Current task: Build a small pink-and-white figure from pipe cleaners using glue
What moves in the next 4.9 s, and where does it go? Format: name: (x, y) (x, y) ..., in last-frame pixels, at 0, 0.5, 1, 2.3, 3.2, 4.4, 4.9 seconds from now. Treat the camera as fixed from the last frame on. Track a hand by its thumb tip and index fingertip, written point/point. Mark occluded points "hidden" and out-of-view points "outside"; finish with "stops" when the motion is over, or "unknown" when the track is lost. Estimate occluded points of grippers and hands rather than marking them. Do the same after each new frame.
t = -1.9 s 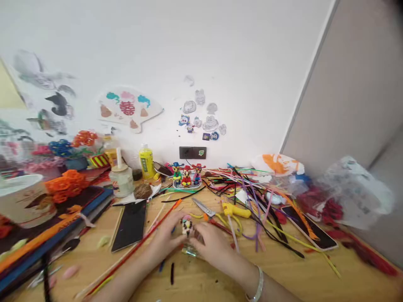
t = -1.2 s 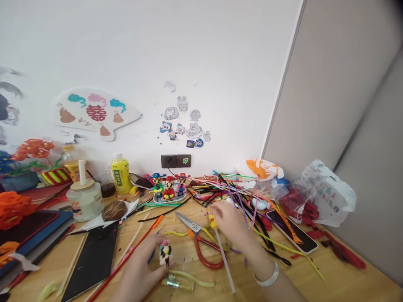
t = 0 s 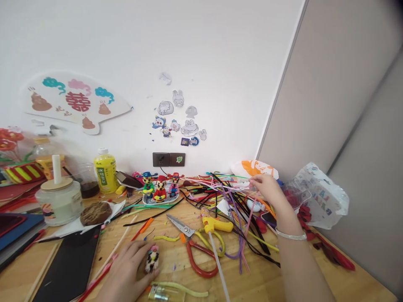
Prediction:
small pink-and-white pipe cleaner figure: (152, 259) (148, 268) stops
pink pipe cleaner: (242, 183) (228, 178) (192, 205) (177, 215) (167, 210) (165, 207) (168, 201)
left hand: (156, 264)/(157, 245) (152, 243)/(160, 224) (168, 202)/(174, 196) (161, 232)/(183, 218) (168, 222)/(177, 226) (161, 202)/(160, 217) (164, 204)/(160, 219)
right hand: (251, 181)/(250, 184) (244, 169)/(241, 171) (210, 175)/(206, 172) (202, 178)/(203, 179) (167, 214)/(161, 215) (161, 219)/(161, 210) (177, 209)/(171, 213)

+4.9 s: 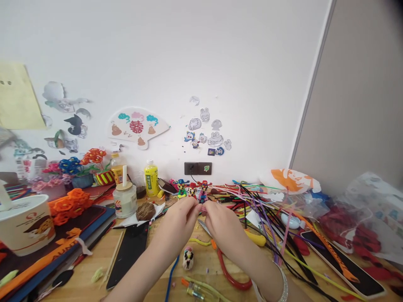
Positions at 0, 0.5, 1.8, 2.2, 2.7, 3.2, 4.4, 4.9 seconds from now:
pink pipe cleaner: (202, 204) (201, 208) (214, 214) (219, 211) (221, 204) (218, 199) (207, 209) (207, 208)
left hand: (200, 205)/(197, 218) (202, 207)/(197, 221) (205, 218)/(198, 231) (206, 219)/(199, 232) (205, 212)/(200, 230) (205, 206)/(201, 224) (205, 207)/(200, 225) (205, 210)/(201, 224)
right hand: (210, 212)/(204, 215) (206, 210)/(206, 219) (218, 204)/(223, 214) (227, 195)/(230, 205) (242, 195)/(228, 204) (234, 184)/(226, 189) (208, 217)/(211, 225) (207, 213)/(210, 221)

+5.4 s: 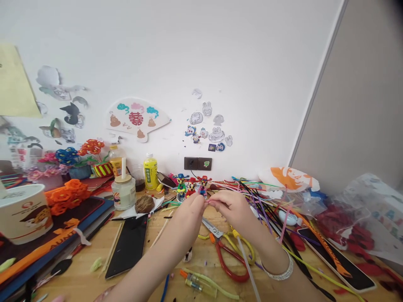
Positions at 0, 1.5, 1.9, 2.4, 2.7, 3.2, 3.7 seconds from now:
pink pipe cleaner: (207, 201) (211, 199) (213, 201) (213, 203) (215, 200) (213, 200) (206, 200)
left hand: (203, 203)/(202, 217) (201, 205)/(203, 215) (201, 207)/(205, 217) (205, 205)/(206, 219) (206, 203)/(202, 218) (212, 203)/(206, 218) (209, 197)/(202, 213)
right hand: (210, 201)/(207, 207) (216, 191)/(214, 207) (218, 194)/(223, 208) (218, 196)/(224, 212) (218, 197)/(214, 206) (213, 200)/(211, 205) (209, 205)/(207, 205)

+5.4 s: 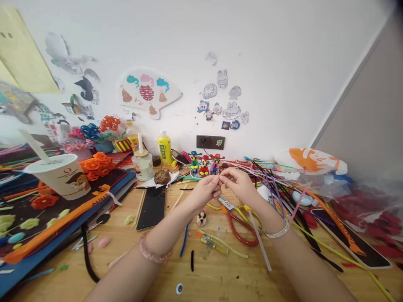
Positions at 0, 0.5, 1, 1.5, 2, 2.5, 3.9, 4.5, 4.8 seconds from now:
left hand: (224, 175)/(220, 186) (222, 185)/(218, 187) unknown
right hand: (221, 178)/(220, 181) (210, 190)/(212, 184) (174, 279)/(161, 243) (195, 242)/(187, 206) (197, 241)/(185, 204) (202, 230)/(188, 199) (220, 181)/(220, 185) (222, 179)/(225, 188) (221, 182)/(221, 186)

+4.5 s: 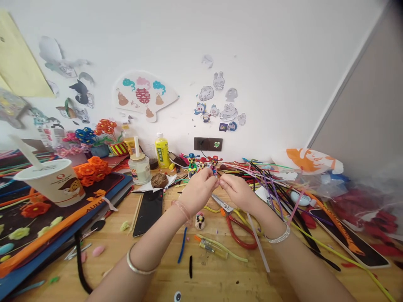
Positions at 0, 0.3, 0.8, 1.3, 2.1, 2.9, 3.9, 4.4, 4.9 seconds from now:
left hand: (218, 183)/(215, 186) (215, 185)/(214, 186) (214, 184)/(214, 185) (221, 188)/(217, 193) (217, 184)/(216, 190) (216, 180)/(216, 188) (218, 184)/(220, 195) (225, 186)/(225, 192) (223, 183)/(224, 192)
right hand: (220, 182)/(223, 191) (219, 184)/(218, 189) (221, 183)/(223, 192) (221, 182)/(226, 192) (220, 184)/(222, 192) (220, 181)/(216, 186) (218, 185)/(218, 179) (218, 184)/(212, 176) (219, 182)/(215, 180)

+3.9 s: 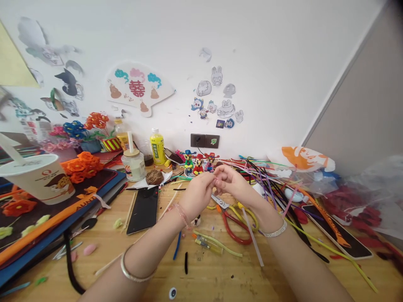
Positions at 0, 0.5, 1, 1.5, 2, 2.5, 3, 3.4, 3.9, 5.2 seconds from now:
small pink-and-white pipe cleaner figure: (196, 221) (196, 221) (196, 221) (196, 221) (196, 221) (196, 221) (196, 217) (195, 210) (197, 209) (193, 206)
pink pipe cleaner: (215, 177) (218, 179) (217, 178) (214, 174) (205, 182) (187, 202) (190, 208) (188, 207) (188, 209) (184, 207)
yellow hot glue gun: (241, 205) (241, 205) (241, 205) (241, 205) (241, 205) (241, 205) (238, 196) (243, 202) (241, 199) (251, 207)
clear yellow lighter: (209, 245) (209, 245) (209, 245) (209, 245) (209, 245) (209, 245) (209, 245) (209, 245) (209, 245) (202, 238)
left hand: (215, 181)/(217, 192) (222, 183)/(221, 189) (220, 180)/(221, 189) (215, 176)/(212, 190) (207, 177)/(199, 193) (190, 196)/(186, 210) (194, 210)/(191, 217) (196, 215)/(195, 211) (197, 215)/(197, 206) (192, 211)/(191, 205)
right hand: (215, 182)/(215, 177) (215, 182)/(208, 173) (215, 179)/(211, 178) (215, 179)/(210, 173) (219, 185)/(213, 185) (212, 242)/(211, 231) (241, 207)/(238, 206) (252, 207)/(246, 201) (239, 202)/(236, 207) (208, 243)/(207, 238)

